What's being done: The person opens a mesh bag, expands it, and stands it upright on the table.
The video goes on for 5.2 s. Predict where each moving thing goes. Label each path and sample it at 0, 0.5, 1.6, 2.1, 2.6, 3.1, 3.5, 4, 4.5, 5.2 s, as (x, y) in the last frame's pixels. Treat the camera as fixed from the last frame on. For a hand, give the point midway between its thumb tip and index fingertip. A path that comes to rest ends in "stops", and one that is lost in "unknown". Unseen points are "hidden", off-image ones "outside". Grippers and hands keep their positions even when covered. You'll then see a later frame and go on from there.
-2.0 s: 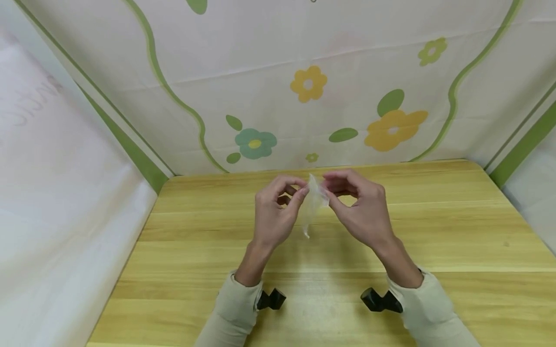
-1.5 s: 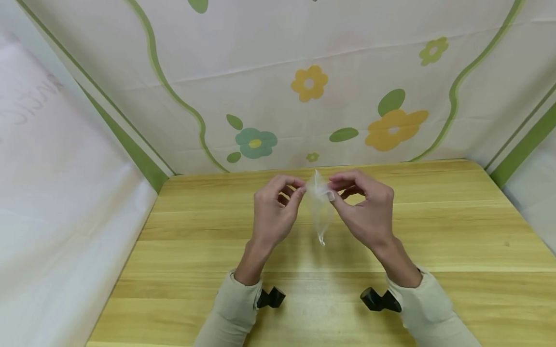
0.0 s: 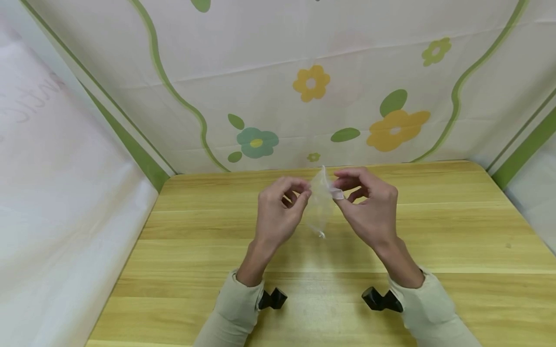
small white mesh drawstring bag: (321, 200) (318, 192) (314, 201) (314, 214) (314, 216) (323, 198) (325, 193) (318, 194) (319, 201) (320, 195)
right hand: (337, 182) (331, 183) (330, 191) (328, 193) (323, 202) (335, 188) (338, 185) (330, 188) stops

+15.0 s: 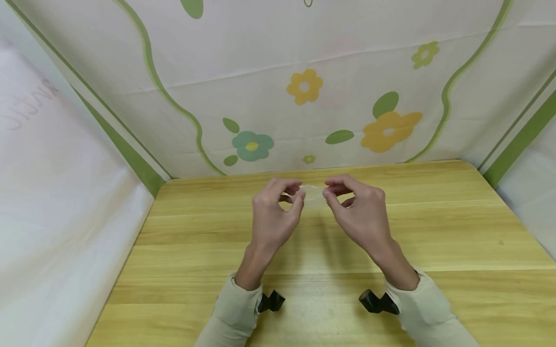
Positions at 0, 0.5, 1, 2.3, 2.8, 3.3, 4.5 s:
left hand: (301, 189) (302, 189) (303, 190) (304, 191) (304, 193) (309, 195) (310, 197)

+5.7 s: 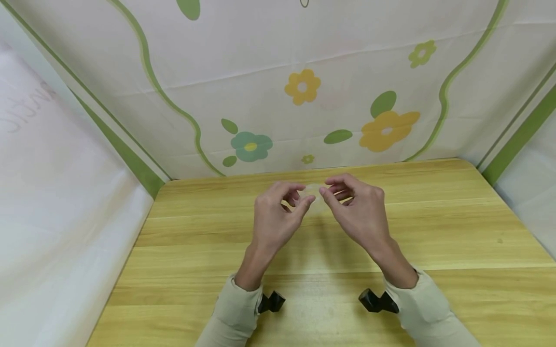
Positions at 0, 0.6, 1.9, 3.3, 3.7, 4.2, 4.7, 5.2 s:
small white mesh drawstring bag: (314, 196) (310, 192) (310, 184) (313, 171) (313, 173) (311, 163) (316, 166) (313, 178)
left hand: (309, 195) (302, 191) (302, 191) (301, 187) (303, 187) (302, 189) (298, 188) (293, 180)
right hand: (324, 188) (320, 192) (326, 189) (329, 185) (324, 187) (337, 175) (340, 174) (336, 179)

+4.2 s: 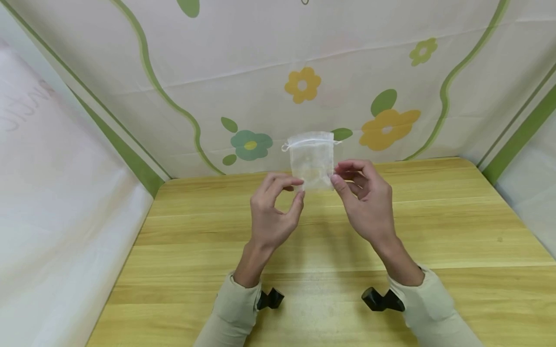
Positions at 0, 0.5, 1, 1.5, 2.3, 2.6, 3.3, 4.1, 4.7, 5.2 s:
small white mesh drawstring bag: (312, 162) (316, 165) (313, 177) (315, 186) (313, 197) (311, 202) (309, 212) stops
left hand: (302, 187) (298, 187) (294, 179) (296, 187) (296, 188) (296, 194) (297, 204) (298, 204) stops
right hand: (337, 173) (341, 173) (336, 178) (338, 179) (331, 189) (326, 194) (323, 205) (328, 204) (323, 205) (322, 202)

